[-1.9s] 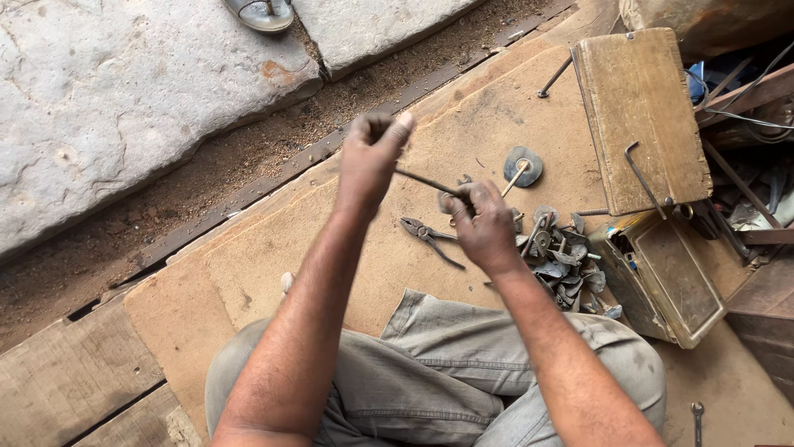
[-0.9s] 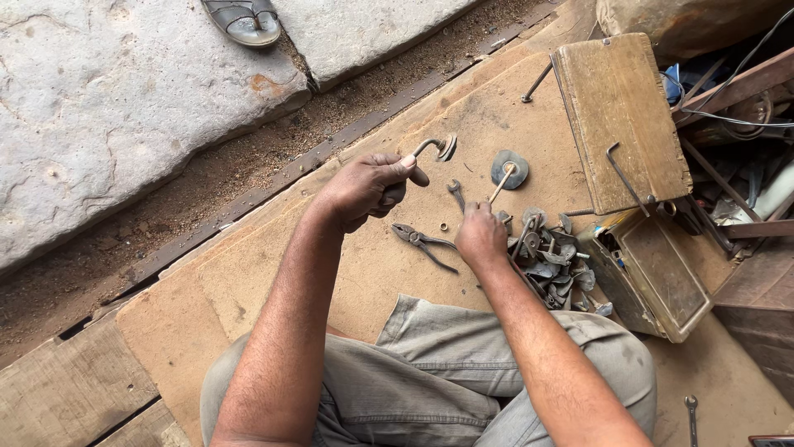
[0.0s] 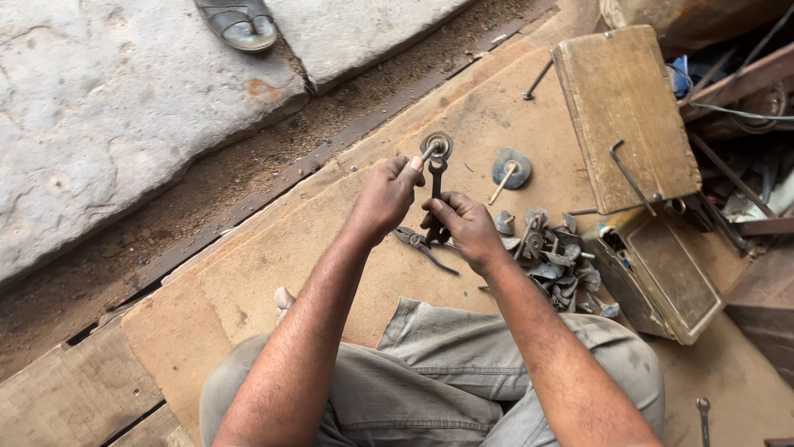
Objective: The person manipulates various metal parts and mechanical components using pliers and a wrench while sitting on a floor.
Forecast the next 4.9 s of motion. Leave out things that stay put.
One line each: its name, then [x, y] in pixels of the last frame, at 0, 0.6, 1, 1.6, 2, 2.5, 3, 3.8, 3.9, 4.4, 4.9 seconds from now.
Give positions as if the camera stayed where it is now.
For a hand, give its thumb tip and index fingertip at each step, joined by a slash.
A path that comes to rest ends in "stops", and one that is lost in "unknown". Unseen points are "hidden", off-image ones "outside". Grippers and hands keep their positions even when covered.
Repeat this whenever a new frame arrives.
bent hook bolt with washer: [426, 154] [439, 173] [441, 173] [432, 160] [436, 169] [439, 174] [437, 176] [429, 166] [428, 162] [400, 146] [397, 149]
dark steel wrench: [437, 192] [442, 197] [443, 196] [453, 189] [451, 191] [454, 196] [455, 197] [448, 190] [441, 188] [450, 208] [479, 237]
left hand: [418, 161]/[420, 183] [433, 180]/[432, 199] [435, 183]/[432, 188] [432, 173]/[425, 181] [423, 178]/[426, 202] [431, 181]/[434, 206] [433, 185]/[427, 212] [422, 174]/[424, 200] [423, 174]/[429, 195] [394, 163]/[404, 174] [390, 157]/[398, 175]
right hand: [434, 203]/[424, 207] [438, 199]/[429, 207] [440, 197]/[432, 207] [453, 190]/[443, 206] [449, 194]/[440, 207] [455, 186]/[448, 215] [453, 189]/[450, 219] [450, 188]/[440, 207] [442, 192]/[429, 207] [456, 217]/[459, 223] [436, 256]/[438, 228]

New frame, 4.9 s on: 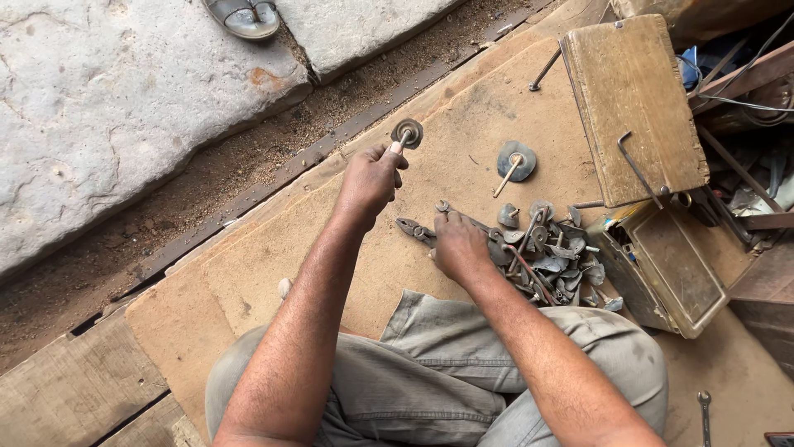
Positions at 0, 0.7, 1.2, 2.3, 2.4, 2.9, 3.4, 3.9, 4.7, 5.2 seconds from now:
bent hook bolt with washer: [403, 140] [398, 136] [418, 144] [432, 232] [431, 232] [434, 254] [426, 249] [430, 224] [429, 221] [436, 232]
metal pliers: [422, 233] [454, 172] [433, 179] [448, 303] [444, 315] [449, 332] [464, 311] [429, 352] [446, 303] [443, 314]
left hand: [397, 148]/[404, 167] [390, 143]/[385, 143] [408, 154]/[398, 135] [425, 241]/[438, 209] [420, 244]/[430, 210] [430, 266]/[446, 241] [429, 268]/[431, 224] [417, 239]/[435, 197] [421, 245]/[430, 195] [423, 252]/[438, 203]
right hand: [440, 249]/[443, 221] [449, 215]/[451, 205] [444, 228]/[419, 196] [457, 280]/[427, 273] [458, 271]/[425, 278] [472, 269]/[432, 290] [474, 264]/[471, 266] [453, 282]/[412, 275] [451, 265]/[439, 255] [440, 284]/[433, 274]

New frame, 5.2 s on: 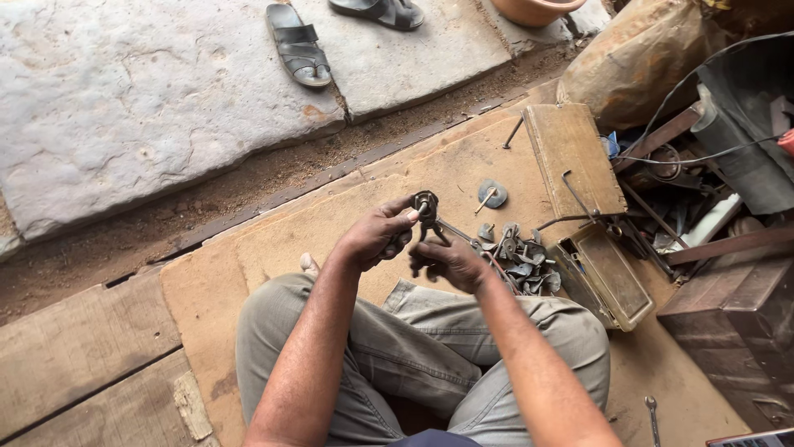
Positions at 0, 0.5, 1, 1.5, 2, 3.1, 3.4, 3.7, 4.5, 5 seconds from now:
metal pliers: [428, 222] [438, 231] [419, 224] [436, 231] [422, 224] [437, 224] [426, 223] [420, 222] [429, 227] [441, 233]
left hand: [414, 214]/[422, 196] [416, 229]/[413, 211] [411, 209]/[421, 196] [418, 222]/[423, 205] [414, 213]/[425, 204] [416, 216]/[424, 200] [415, 213]/[423, 200] [412, 211]/[422, 200] [414, 216]/[425, 204] [420, 226]/[425, 212]
right hand: [422, 247]/[416, 252] [443, 245]/[453, 251] [427, 236]/[406, 239] [445, 240]/[441, 258] [426, 236]/[406, 247] [445, 239]/[442, 254] [426, 242]/[413, 243] [409, 250]/[395, 245] [438, 260]/[420, 259] [458, 261]/[439, 263]

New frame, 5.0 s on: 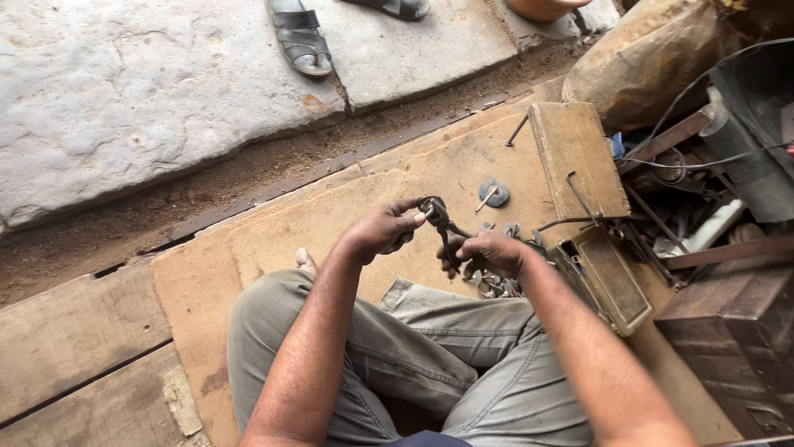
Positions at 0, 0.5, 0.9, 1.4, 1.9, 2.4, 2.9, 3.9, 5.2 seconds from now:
bent hook bolt with washer: [427, 212] [422, 203] [407, 195] [413, 201] [418, 205] [414, 230] [375, 208] [371, 198] [312, 142]
metal pliers: [444, 226] [425, 217] [429, 242] [424, 256] [424, 256] [424, 256] hidden hidden hidden
left hand: [422, 217]/[427, 203] [414, 207]/[420, 195] [405, 204]/[404, 186] [412, 209]/[399, 186] [415, 214]/[405, 183] [405, 197]/[401, 203] [350, 184]/[351, 194] [337, 156]/[320, 147] [301, 178]/[300, 188]
right hand: [461, 254]/[441, 255] [424, 253]/[402, 240] [433, 266]/[424, 260] [435, 216]/[423, 224] [428, 194]/[419, 197] [420, 195]/[414, 204] [402, 255]/[405, 260] [377, 214]/[372, 220] [311, 157]/[319, 163]

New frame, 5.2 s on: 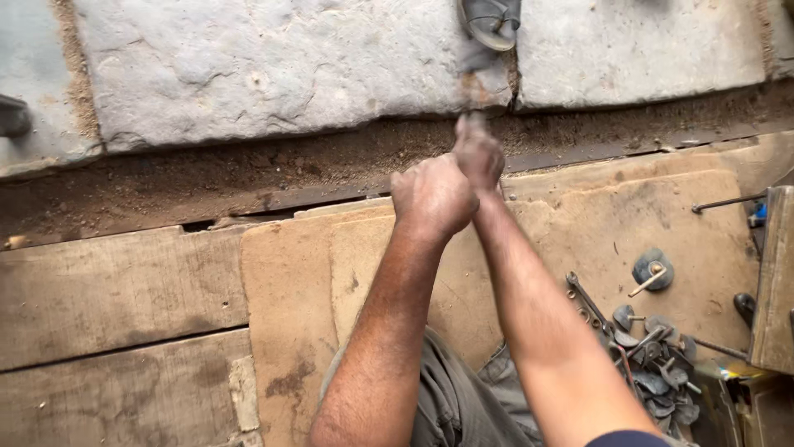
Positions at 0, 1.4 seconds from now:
bent hook bolt with washer: [471, 99] [489, 173]
left hand: [465, 178]/[456, 187] [479, 129]/[470, 140]
right hand: [463, 120]/[467, 128] [499, 202]/[477, 211]

